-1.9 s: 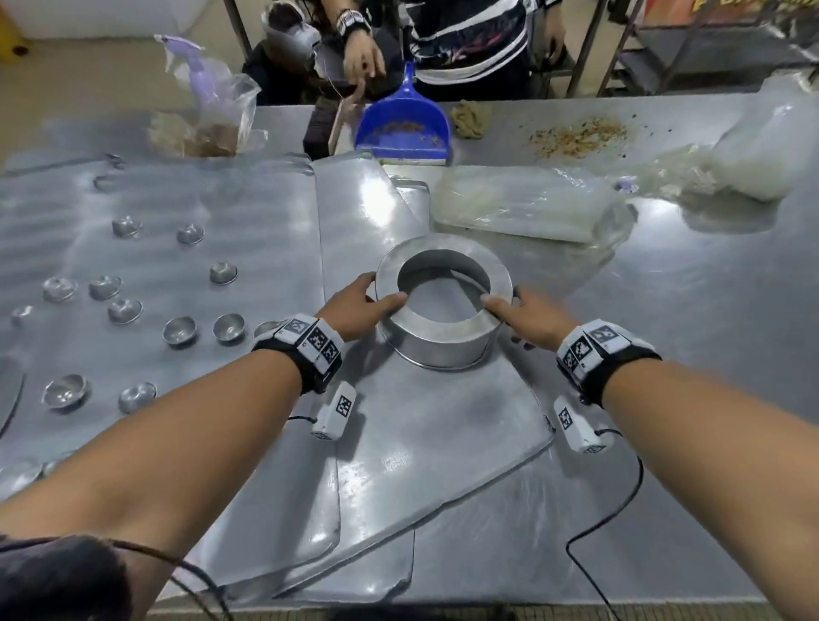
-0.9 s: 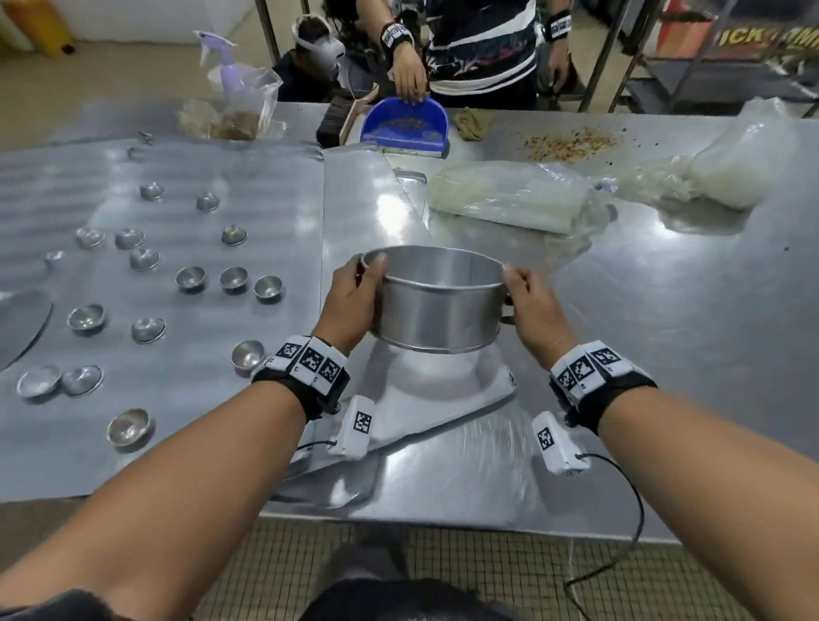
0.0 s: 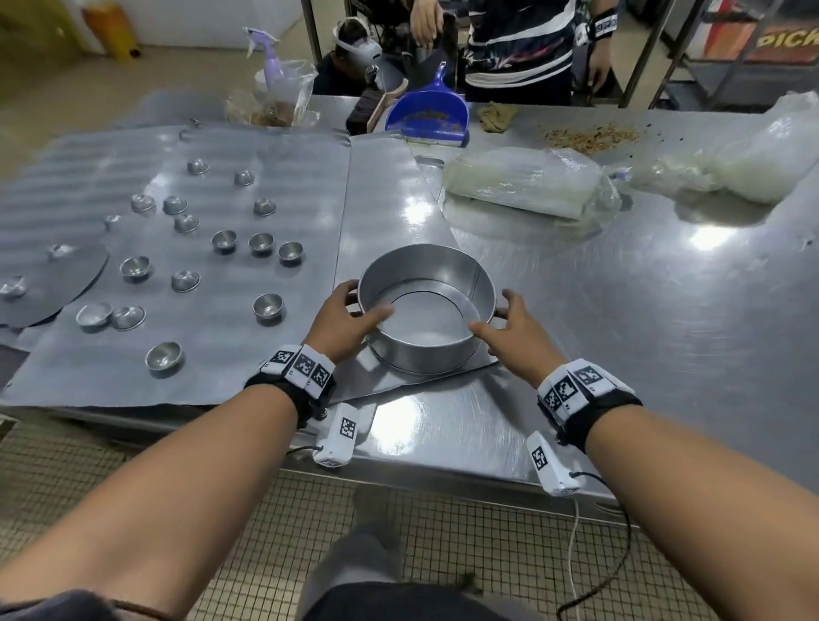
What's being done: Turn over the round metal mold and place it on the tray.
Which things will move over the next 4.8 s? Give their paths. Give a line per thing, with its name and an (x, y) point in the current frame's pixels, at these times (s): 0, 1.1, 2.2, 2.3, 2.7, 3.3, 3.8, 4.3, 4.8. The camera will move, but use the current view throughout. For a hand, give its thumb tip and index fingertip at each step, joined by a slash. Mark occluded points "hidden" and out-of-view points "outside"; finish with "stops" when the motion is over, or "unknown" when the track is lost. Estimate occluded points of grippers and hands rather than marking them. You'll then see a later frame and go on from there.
round metal mold ring: (426, 307) (429, 290) (434, 296) stops
flat round metal disc: (58, 284) (58, 284) (58, 284) (58, 284) (58, 284) (60, 285) (69, 271) outside (90, 253)
left hand: (390, 304)/(368, 284) (378, 272)/(375, 260) (272, 240)/(267, 239) (219, 244)/(215, 241) (4, 268)/(1, 270) (14, 301)/(5, 309) (31, 283)/(30, 298) outside (24, 249)/(25, 234)
right hand: (467, 322)/(494, 292) (442, 309)/(493, 287) (351, 233)/(368, 227) (292, 231)/(312, 225) (73, 244)/(107, 238) (80, 257)/(104, 247) (89, 239)/(106, 241) (39, 206)/(41, 204) (114, 226)/(142, 217)

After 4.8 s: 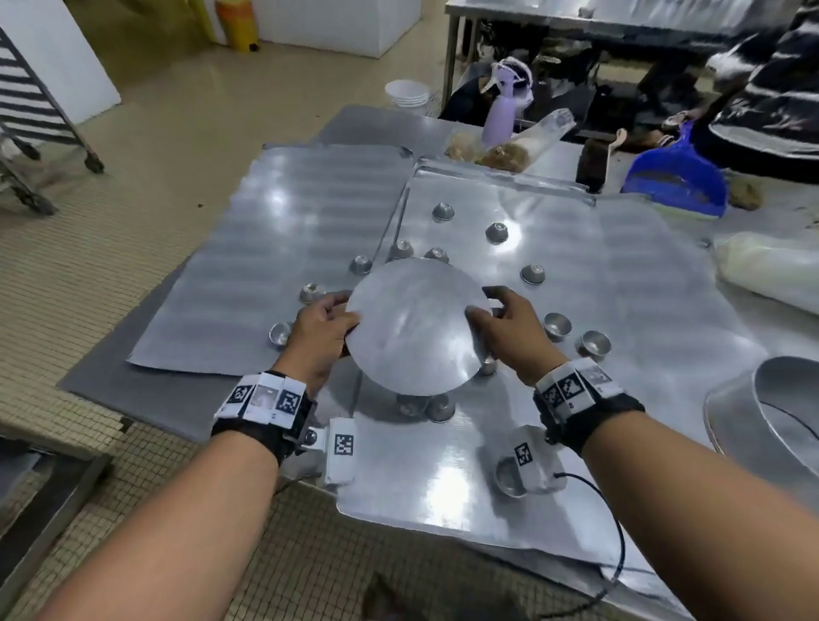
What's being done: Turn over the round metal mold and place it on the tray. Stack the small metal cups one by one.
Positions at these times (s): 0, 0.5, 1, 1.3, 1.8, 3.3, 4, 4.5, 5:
round metal mold ring: (772, 429) (772, 429) (772, 429) (772, 429) (758, 435) (801, 443) outside stops
flat round metal disc: (417, 325) (709, 373) outside outside outside outside outside hidden hidden
small metal cup: (512, 476) (512, 476) (512, 476) (512, 476) (512, 476) (512, 476) (512, 476) (516, 472) (530, 447)
left hand: (359, 315)/(360, 296) (649, 337)/(636, 312) outside outside (791, 386)/(762, 355) outside (804, 415)/(783, 416) (554, 501)/(507, 462) (555, 468)/(518, 440)
right hand: (469, 307)/(477, 292) (779, 383)/(793, 367) outside outside outside outside outside (618, 443)/(609, 386) (603, 437)/(599, 402)

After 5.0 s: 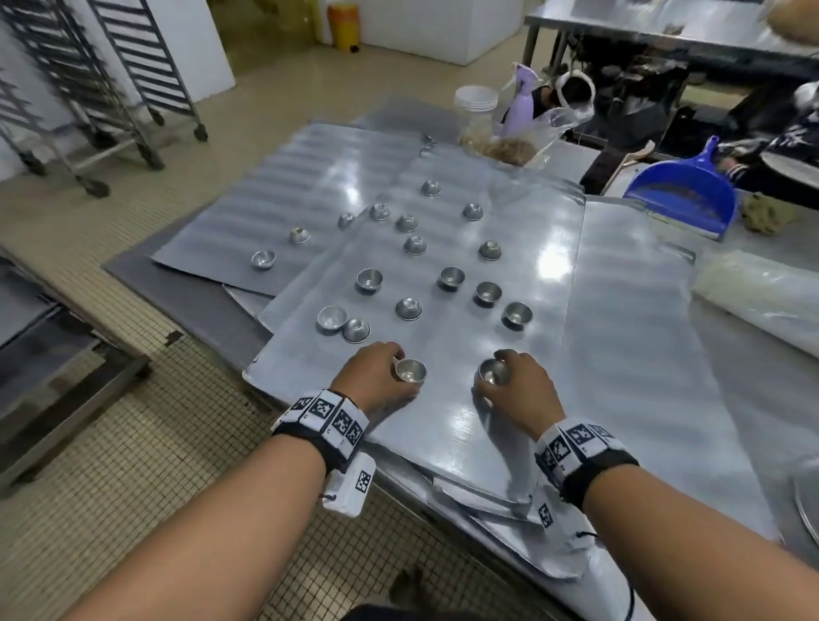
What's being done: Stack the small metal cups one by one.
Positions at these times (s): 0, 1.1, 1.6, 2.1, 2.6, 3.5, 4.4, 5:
small metal cup: (409, 371) (427, 360) (431, 365) (426, 365) (428, 369) (440, 365) (427, 362) (447, 351)
small metal cup: (493, 373) (493, 370) (499, 374) (495, 352) (439, 359) (444, 360) hidden hidden
small metal cup: hidden hidden hidden (494, 390) (495, 387) (496, 381) (434, 354) (490, 352)
left hand: (418, 388)/(403, 365) (437, 384)/(437, 354) (447, 383)/(441, 356) (439, 379)/(438, 364) (421, 361)/(437, 361) (452, 374)/(450, 360) (428, 360)/(439, 357) (447, 346)/(453, 349)
right hand: (479, 380)/(493, 357) (481, 384)/(488, 359) (487, 389)/(493, 357) (480, 365)/(492, 331) (431, 378)/(433, 338) (486, 392)/(487, 359) (449, 364)/(455, 330) (476, 365)/(489, 344)

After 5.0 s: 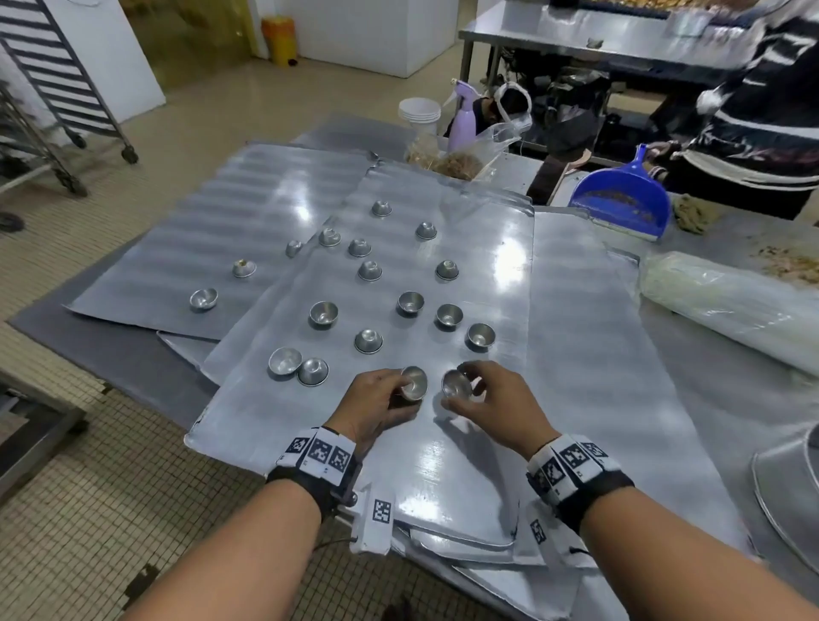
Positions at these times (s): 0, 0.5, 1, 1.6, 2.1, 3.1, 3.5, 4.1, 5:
small metal cup: (412, 384) (424, 368) (419, 366) (393, 381) (385, 383) (377, 376) (330, 365) (224, 360) (252, 348)
small metal cup: (480, 337) (482, 337) (481, 348) (402, 372) (385, 378) (374, 374) hidden hidden hidden
small metal cup: (448, 316) (448, 316) (448, 316) (448, 316) (448, 316) (410, 343) (335, 357) (226, 356) hidden
small metal cup: (284, 362) (284, 362) (284, 362) (284, 362) (284, 362) (284, 362) (284, 362) (279, 356) (254, 342)
left hand: (411, 382)/(419, 383) (419, 360)/(428, 364) (420, 369)/(424, 362) (386, 381)/(394, 385) (384, 380)/(389, 379) (369, 371)/(378, 373) (322, 359)/(336, 360) (213, 356)/(223, 360) (240, 340)/(252, 343)
right hand: (444, 399)/(455, 373) (474, 347)/(488, 321) (474, 352)/(481, 334) (388, 394)/(396, 353) (430, 353)/(441, 336) (398, 357)/(401, 334) (314, 376)/(328, 338) (269, 374)/(276, 348) (240, 354)/(257, 314)

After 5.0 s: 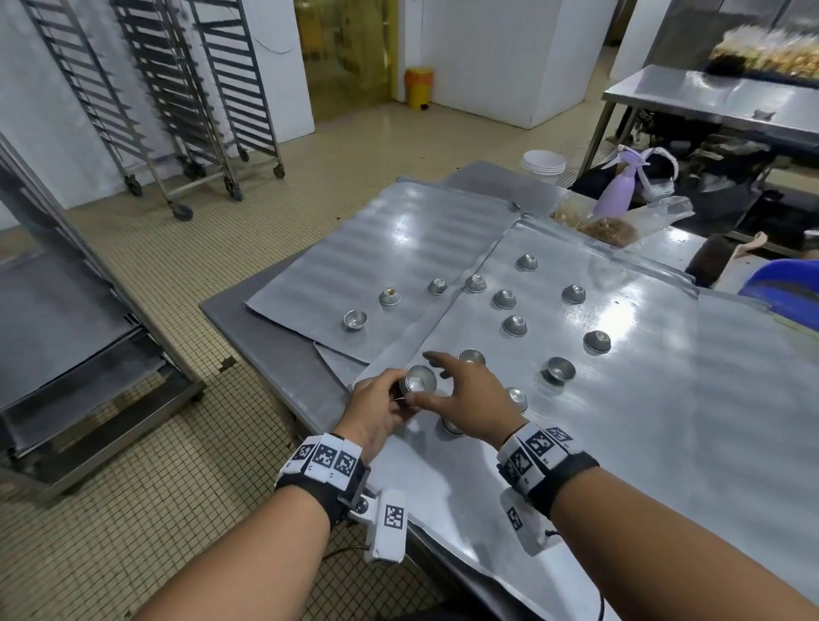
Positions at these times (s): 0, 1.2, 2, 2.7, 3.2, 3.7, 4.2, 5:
small metal cup: (415, 387) (414, 402) (419, 397) (429, 394) (432, 403) (434, 402) (436, 395) (445, 393)
small metal cup: (420, 382) (415, 398) (421, 392) hidden hidden hidden hidden hidden
small metal cup: (450, 426) (473, 420) (463, 395) (433, 389) (432, 399) (434, 398) (436, 392) hidden
small metal cup: (516, 399) (516, 399) (516, 399) (516, 399) (511, 399) (509, 402) (517, 413) (450, 390)
left hand: (405, 376)/(415, 381) (409, 394)/(414, 400) (420, 396)/(423, 398) (423, 389)/(432, 391) (443, 410)/(439, 394) (446, 409)/(439, 395) (446, 401)/(443, 395) (421, 355)/(453, 382)
right hand: (409, 392)/(423, 353) (456, 433)/(463, 403) (448, 412)/(460, 375) (419, 410)/(435, 363) (492, 410)/(509, 374) (502, 408)/(510, 382) (502, 416)/(512, 385) (432, 405)/(447, 372)

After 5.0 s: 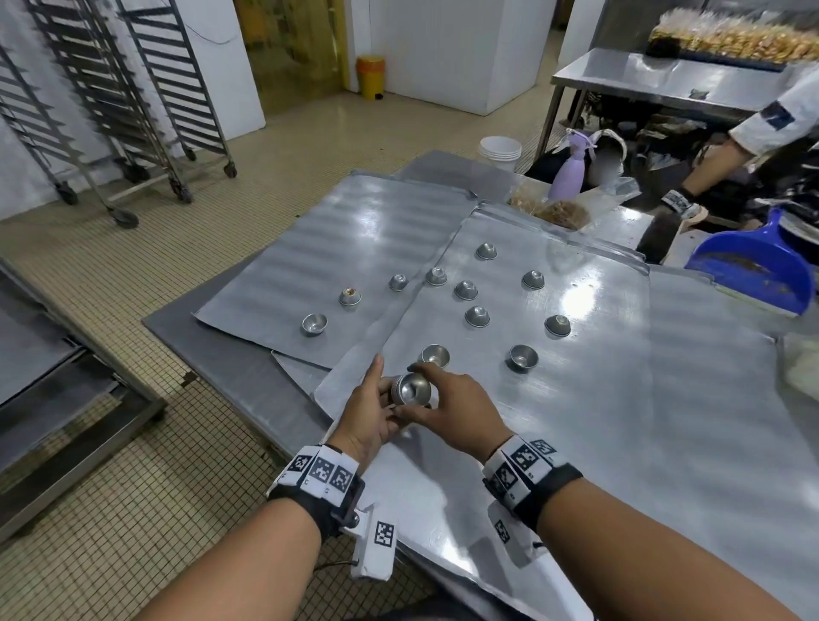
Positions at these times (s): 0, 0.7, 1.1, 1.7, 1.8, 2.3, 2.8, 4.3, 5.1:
small metal cup: (408, 393) (389, 395) (384, 389) (386, 383) (390, 381) (415, 391) (421, 390) (428, 379) (420, 366)
small metal cup: (522, 359) (522, 359) (522, 359) (522, 359) (522, 359) (522, 359) (522, 357) (430, 375) (421, 364)
small metal cup: (413, 389) (389, 390) (385, 385) (389, 379) (392, 378) hidden hidden hidden hidden
small metal cup: (435, 357) (435, 357) (434, 364) (430, 365) (419, 368) (417, 388) (422, 385) hidden hidden
left hand: (380, 357)/(417, 381) (392, 393)/(394, 387) (390, 388)/(391, 385) (377, 370)/(389, 376) (371, 364)/(394, 373) (414, 380)/(420, 385) (420, 385)/(423, 387) (434, 371)/(433, 377) (427, 354)/(422, 363)
right hand: (394, 408)/(409, 371) (424, 362)/(438, 330) (431, 370)/(436, 356) (413, 373)/(428, 347) (404, 379)/(416, 350) (403, 409)/(421, 361) (519, 356)/(533, 338) (472, 376)/(471, 360) (476, 323)/(481, 311)

